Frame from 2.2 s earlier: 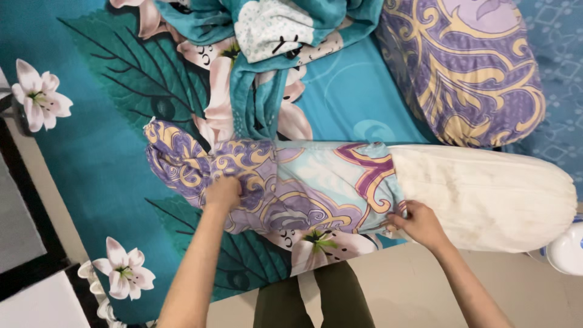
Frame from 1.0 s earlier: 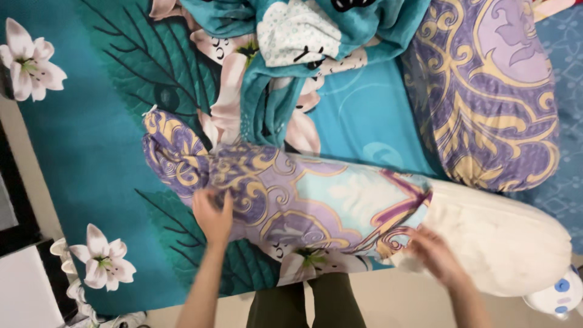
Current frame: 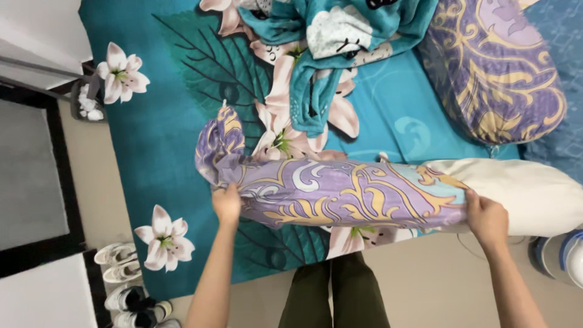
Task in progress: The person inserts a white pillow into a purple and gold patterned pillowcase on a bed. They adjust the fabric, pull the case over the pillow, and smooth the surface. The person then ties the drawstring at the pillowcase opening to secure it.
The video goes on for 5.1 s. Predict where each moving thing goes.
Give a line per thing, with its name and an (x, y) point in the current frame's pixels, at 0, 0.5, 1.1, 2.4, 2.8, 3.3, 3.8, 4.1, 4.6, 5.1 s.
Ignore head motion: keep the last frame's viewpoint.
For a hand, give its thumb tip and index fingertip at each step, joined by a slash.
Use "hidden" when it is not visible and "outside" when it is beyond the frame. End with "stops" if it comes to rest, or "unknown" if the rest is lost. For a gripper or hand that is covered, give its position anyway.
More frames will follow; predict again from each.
purple and gold patterned pillowcase: (328, 191) (301, 164) (303, 157) (274, 165) (231, 186) (207, 254) (197, 214) (233, 203) (257, 201) (293, 171)
long white bolster pillow: (510, 193) (470, 163) (470, 153) (385, 281) (437, 318) outside outside outside outside (429, 278)
left hand: (232, 185)/(235, 195) (253, 187)/(252, 160) (271, 169)/(262, 137) (334, 254)/(321, 231) (302, 231)/(296, 226) (287, 264)/(287, 263) (268, 253)/(264, 254) (346, 289)/(338, 290) (368, 245)/(366, 249) (326, 257)/(313, 262)
right hand: (469, 195)/(471, 210) (400, 177)/(399, 176) (421, 175)/(425, 184) (375, 179)/(353, 178) (334, 190)/(323, 171) (331, 294)/(345, 271) (323, 235)/(338, 226) (345, 208)/(349, 209) (356, 233)/(360, 233) (401, 190)/(397, 190)

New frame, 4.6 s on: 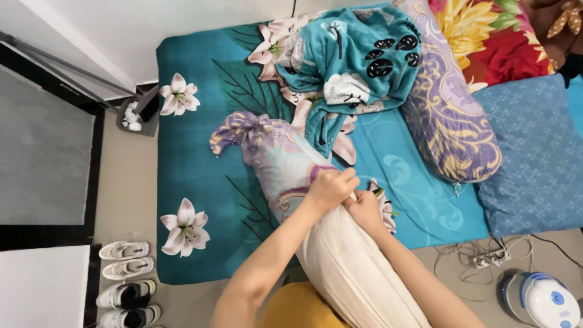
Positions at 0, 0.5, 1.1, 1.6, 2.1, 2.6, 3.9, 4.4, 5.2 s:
purple and gold patterned pillowcase: (281, 159) (303, 158) (329, 143) (334, 156) (326, 174) (314, 181) (318, 188) (319, 192) (317, 199)
long white bolster pillow: (355, 273) (391, 245) (438, 208) (466, 199) (465, 188) (432, 180) (399, 184) (397, 189) (399, 195)
left hand: (348, 184)/(346, 185) (316, 230)/(306, 234) (359, 183)/(357, 179) (398, 206)/(390, 207) (341, 228)/(336, 230) (268, 192)/(263, 197) (240, 193)/(243, 195) (256, 186)/(250, 192) (237, 246)/(235, 249)
right hand: (341, 198)/(344, 203) (373, 175)/(371, 178) (404, 141)/(405, 143) (413, 159)/(413, 153) (425, 198)/(421, 192) (345, 197)/(342, 173) (294, 186)/(301, 176) (272, 188)/(274, 186) (292, 185)/(293, 185)

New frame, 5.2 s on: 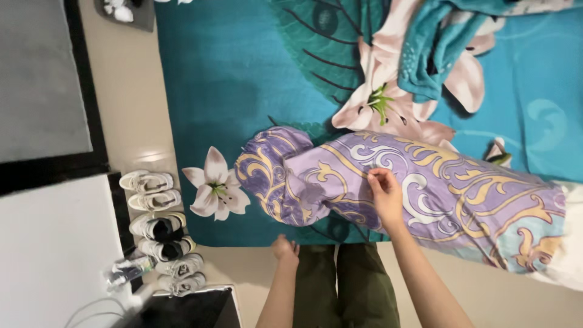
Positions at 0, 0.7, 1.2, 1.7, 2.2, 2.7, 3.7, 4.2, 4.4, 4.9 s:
purple and gold patterned pillowcase: (401, 190) (417, 186) (422, 191) (420, 193) (420, 193) (421, 192) (419, 212) (430, 203) (433, 198) (414, 193)
long white bolster pillow: (572, 237) outside outside outside outside outside outside outside outside outside
left hand: (284, 230)/(281, 232) (340, 203)/(335, 204) (369, 229)/(366, 224) (352, 179)/(343, 178) (346, 169)/(338, 171) (414, 192)/(407, 192) (430, 176)/(426, 173) (390, 208)/(375, 205) (376, 211)/(361, 210) (358, 217)/(347, 219)
right hand: (369, 178)/(369, 176) (354, 213)/(371, 204) (355, 206)/(356, 210) (370, 205)/(375, 201) (413, 207)/(430, 157) (405, 209)/(415, 172) (412, 195)/(414, 180) (426, 167)/(429, 158) (444, 167)/(456, 148) (409, 241)/(392, 244)

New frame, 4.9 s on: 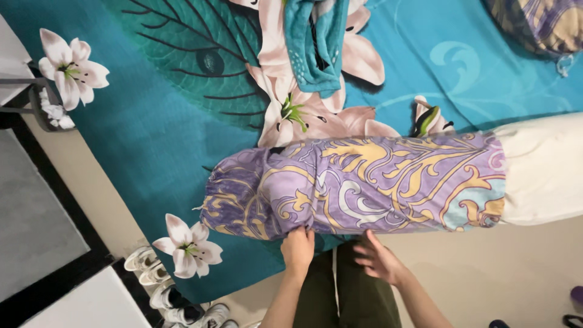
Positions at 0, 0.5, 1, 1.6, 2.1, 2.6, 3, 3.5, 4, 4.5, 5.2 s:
purple and gold patterned pillowcase: (357, 185) (358, 166) (367, 142) (388, 96) (397, 61) (385, 53) (367, 42) (369, 51) (393, 46) (407, 24) (415, 29)
long white bolster pillow: (541, 170) (546, 152) (561, 142) outside outside outside outside outside outside outside outside
left hand: (312, 229)/(304, 234) (354, 216)/(347, 215) (329, 200)/(312, 203) (310, 103)/(304, 111) (392, 32)/(384, 37) (269, 102)/(257, 83) (249, 17)/(235, 23) (298, 85)/(295, 84) (361, 64)/(356, 65) (348, 62)/(338, 67) (315, 63)/(308, 70)
right hand: (371, 233)/(362, 240) (358, 187)/(356, 187) (360, 153)/(354, 161) (372, 123)/(388, 56) (375, 64)/(377, 43) (370, 44)/(374, 25) (368, 42)/(371, 21) (368, 38)/(370, 13) (379, 21)/(385, 2) (368, 52)/(377, 51) (369, 57)/(388, 64)

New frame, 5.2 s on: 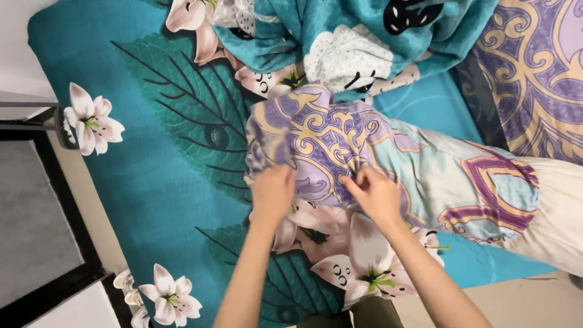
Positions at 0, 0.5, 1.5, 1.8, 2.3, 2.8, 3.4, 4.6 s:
purple and gold patterned pillowcase: (387, 166) (382, 172) (383, 170) (385, 167) (392, 167) (382, 166) (379, 166) (365, 226)
long white bolster pillow: (556, 217) (557, 222) (533, 233) (537, 233) (555, 227) (562, 225) (560, 219) (561, 273)
left hand: (295, 174)/(287, 178) (296, 182)/(291, 179) (238, 155)/(249, 156) (266, 164)/(269, 158) (270, 164)/(274, 167) (256, 159)/(255, 151) (264, 157)/(260, 141) (261, 253)/(248, 236)
right hand: (344, 180)/(361, 186) (327, 181)/(338, 185) (378, 184)/(385, 187) (376, 182)/(383, 185) (373, 183)/(379, 185) (321, 194)/(331, 206) (325, 206)/(334, 216) (322, 251)/(340, 232)

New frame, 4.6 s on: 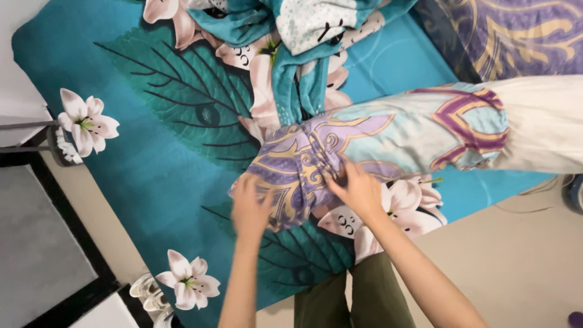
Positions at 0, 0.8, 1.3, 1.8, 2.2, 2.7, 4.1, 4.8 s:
purple and gold patterned pillowcase: (364, 146) (383, 154) (382, 145) (380, 133) (385, 164) (298, 236) (300, 198) (304, 207)
long white bolster pillow: (542, 125) outside outside outside outside (502, 247) (497, 203) (489, 214)
left hand: (272, 191)/(257, 175) (309, 185)/(300, 152) (325, 182)/(301, 179) (316, 156)/(302, 158) (285, 183)/(272, 184) (213, 218)/(202, 218) (223, 231)/(219, 232) (241, 217)/(232, 196)
right hand: (329, 181)/(343, 162) (371, 133)/(375, 138) (487, 158)/(506, 154) (495, 163)/(508, 164) (563, 155)/(560, 154) (447, 232)/(453, 244) (453, 226)/(449, 224) (411, 224)/(418, 215)

